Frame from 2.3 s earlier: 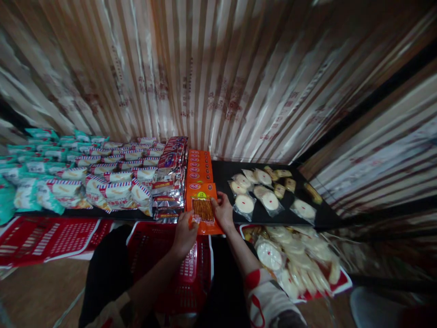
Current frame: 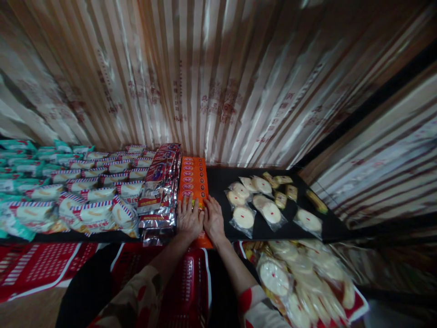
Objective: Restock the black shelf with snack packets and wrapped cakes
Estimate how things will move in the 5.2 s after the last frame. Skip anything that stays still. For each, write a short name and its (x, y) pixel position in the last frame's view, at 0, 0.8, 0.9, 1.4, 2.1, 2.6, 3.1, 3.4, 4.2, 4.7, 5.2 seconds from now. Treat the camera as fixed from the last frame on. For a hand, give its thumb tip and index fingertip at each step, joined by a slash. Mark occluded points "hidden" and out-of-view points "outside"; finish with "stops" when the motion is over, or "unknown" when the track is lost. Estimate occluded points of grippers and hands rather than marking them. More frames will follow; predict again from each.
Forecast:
right hand: (206, 209)/(204, 200) (203, 201)/(202, 193) (203, 201)/(202, 194) (207, 172)/(209, 169) (193, 172)/(195, 164) (194, 175)/(194, 168) (201, 184)/(200, 180) (203, 177)/(204, 171) (180, 180)/(182, 174) (206, 180)/(204, 175) (211, 195)/(209, 188)

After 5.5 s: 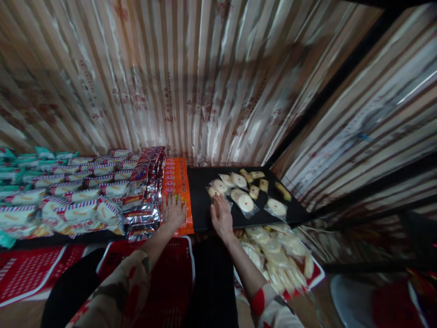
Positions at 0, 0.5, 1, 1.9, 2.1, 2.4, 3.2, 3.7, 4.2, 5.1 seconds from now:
wrapped round white cake: (219, 209) (216, 212) (215, 219) (210, 224) (221, 239) (238, 266) (270, 317) (258, 271) (236, 228) (200, 169)
left hand: (184, 204)/(180, 193) (195, 239)/(197, 225) (200, 288)/(208, 271) (197, 282)/(205, 266) (213, 311)/(220, 289) outside/(246, 325) (265, 325)/(252, 312) (249, 279)/(245, 277) (229, 235)/(226, 232) (206, 184)/(203, 174)
right hand: (213, 206)/(212, 197) (213, 227)/(215, 212) (219, 228)/(214, 218) (222, 224)/(221, 219) (233, 240)/(229, 233) (256, 271)/(246, 257) (290, 316)/(267, 285) (278, 283)/(266, 268) (247, 233)/(240, 223) (205, 169)/(204, 168)

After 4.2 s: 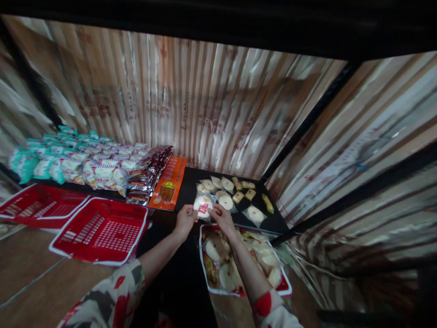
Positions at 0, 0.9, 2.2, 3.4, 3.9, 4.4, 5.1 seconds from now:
wrapped round white cake: (203, 207) (195, 167) (193, 165) (193, 165) (193, 165) (193, 165) hidden
wrapped round white cake: (208, 185) hidden (207, 183) (198, 175) (197, 171) (195, 167) (193, 166)
left hand: (197, 212)/(195, 209) (196, 179)/(197, 172) (202, 181)/(203, 180) (195, 175)/(195, 174) (195, 172)/(198, 169) (191, 176)/(194, 171) (190, 180)/(193, 173)
right hand: (207, 209)/(208, 206) (200, 169)/(200, 168) (208, 185)/(205, 183) (203, 175)/(202, 175) (198, 175)/(198, 165) (198, 170)/(198, 170) (197, 171)/(199, 171)

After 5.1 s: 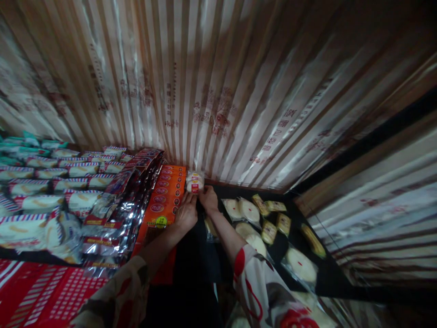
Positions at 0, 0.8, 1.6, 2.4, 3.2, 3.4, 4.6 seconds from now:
wrapped round white cake: (211, 228) (211, 228) (214, 231) (210, 240) (200, 214) (198, 202) (194, 191)
left hand: (193, 208)/(196, 195) (191, 206)/(195, 195) (217, 252)/(221, 232) (206, 238)/(211, 241) (192, 208)/(192, 197) (191, 211)/(194, 198) (191, 215)/(197, 203)
right hand: (202, 190)/(204, 188) (200, 189)/(203, 188) (222, 236)/(212, 229) (218, 247)/(219, 227) (204, 215)/(204, 213) (201, 204)/(202, 203) (221, 202)/(223, 193)

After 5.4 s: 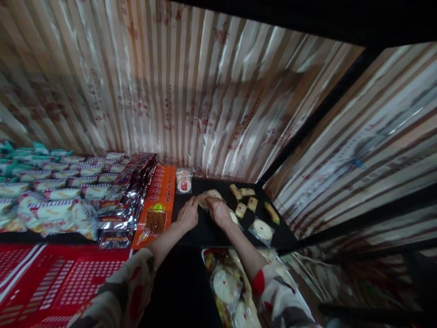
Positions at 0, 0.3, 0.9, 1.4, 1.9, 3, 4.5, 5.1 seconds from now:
wrapped round white cake: (204, 200) (201, 206) (197, 217) (190, 205) (186, 202) (184, 186) (183, 193) (183, 193)
wrapped round white cake: hidden hidden (203, 202) (203, 202) (203, 202) hidden (201, 221) (193, 235)
left hand: (195, 212)/(198, 198) (193, 217)/(198, 203) (189, 212)/(190, 210) (185, 205)/(183, 203) (190, 212)/(188, 212) unknown
right hand: (210, 204)/(202, 201) (202, 216)/(193, 212) (205, 217)/(205, 214) (200, 210)/(204, 210) (195, 206)/(197, 207) (194, 190)/(195, 186) (210, 221)/(210, 217) (197, 233)/(193, 222)

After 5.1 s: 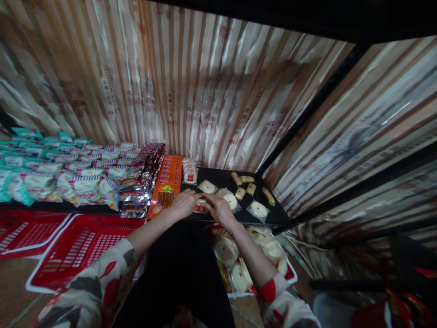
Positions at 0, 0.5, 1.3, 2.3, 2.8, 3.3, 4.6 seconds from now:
wrapped round white cake: (200, 205) (194, 195) (194, 183) (192, 180) (191, 181) (191, 181) hidden
wrapped round white cake: (207, 187) (207, 187) (207, 187) (209, 181) (211, 186) (203, 201) (194, 187)
left hand: (197, 204)/(204, 201) (190, 200)/(195, 194) (191, 197)/(194, 189) (192, 197)/(196, 192) (200, 199)/(200, 193) (196, 205)/(198, 201) (191, 204)/(194, 197)
right hand: (203, 204)/(200, 196) (200, 196)/(200, 195) (200, 185)/(199, 186) (210, 187)/(209, 184) (215, 189)/(213, 187) (210, 202)/(213, 191) (199, 188)/(198, 189)

